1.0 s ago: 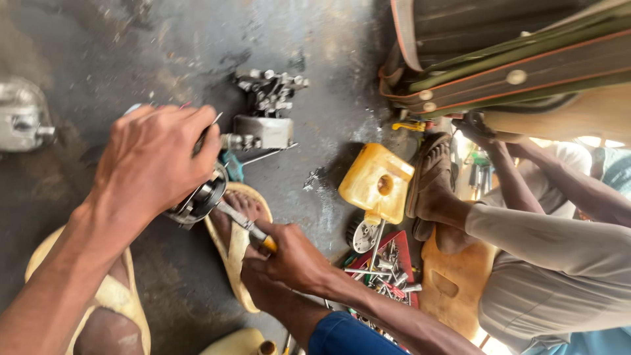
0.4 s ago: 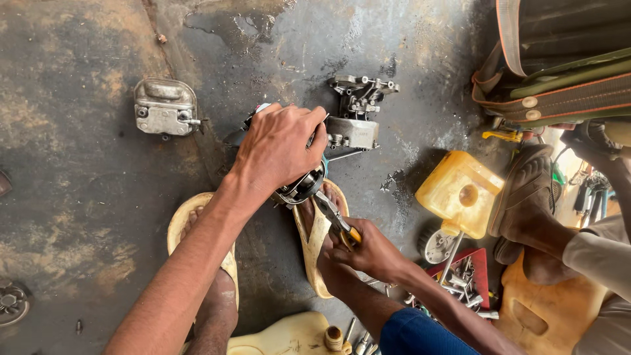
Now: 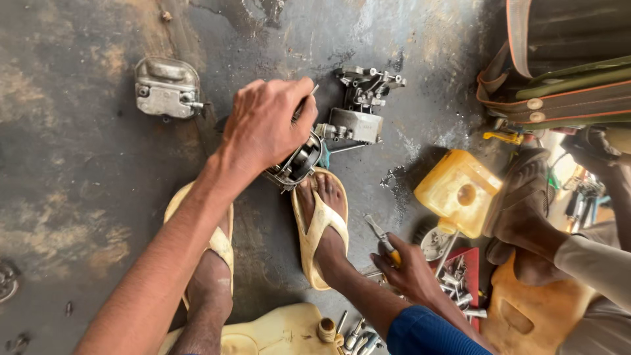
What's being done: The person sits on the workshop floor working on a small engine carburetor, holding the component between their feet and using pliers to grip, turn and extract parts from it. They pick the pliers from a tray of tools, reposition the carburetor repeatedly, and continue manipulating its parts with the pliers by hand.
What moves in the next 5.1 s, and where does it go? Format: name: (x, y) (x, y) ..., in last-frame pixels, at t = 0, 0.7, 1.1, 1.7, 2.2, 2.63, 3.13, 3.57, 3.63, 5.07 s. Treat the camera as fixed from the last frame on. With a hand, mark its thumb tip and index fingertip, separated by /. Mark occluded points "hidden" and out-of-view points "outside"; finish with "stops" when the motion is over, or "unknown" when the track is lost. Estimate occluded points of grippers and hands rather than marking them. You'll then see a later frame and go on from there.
yellow-handled pliers: (385, 242) (336, 207) (333, 200) (350, 186) (346, 187) (334, 185) hidden hidden hidden hidden
small engine assembly with round housing: (281, 144) (277, 148) (268, 145) (268, 142) (274, 140) (271, 145) (275, 140) hidden hidden (244, 115)
left hand: (310, 103)/(304, 115) (296, 97)/(289, 104) (293, 100)/(288, 106) (296, 101)/(291, 95) (298, 102)/(291, 101) (304, 104)/(298, 97) (311, 101)/(302, 102) (318, 91)/(311, 80) (322, 84)/(314, 80) (278, 89)/(270, 85)
right hand: (369, 253)/(381, 252) (333, 221)/(332, 215) (333, 216)/(330, 218) (348, 201)/(337, 175) (344, 221)/(349, 210) (335, 196)/(323, 178) (325, 160)/(315, 142) (508, 176)/(515, 146) outside unknown

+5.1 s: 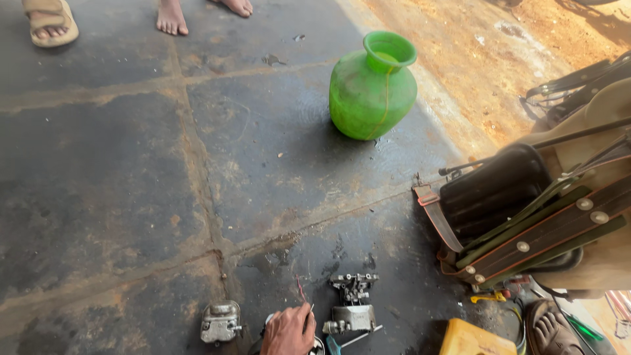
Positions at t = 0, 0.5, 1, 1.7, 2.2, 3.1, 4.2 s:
small engine assembly with round housing: (292, 341) outside stops
left hand: (315, 312)/(308, 310) (310, 322)/(305, 325) (310, 324)/(305, 326) (311, 325)/(308, 327) (311, 326)/(308, 323) (310, 324)/(307, 329) (310, 324)/(306, 328)

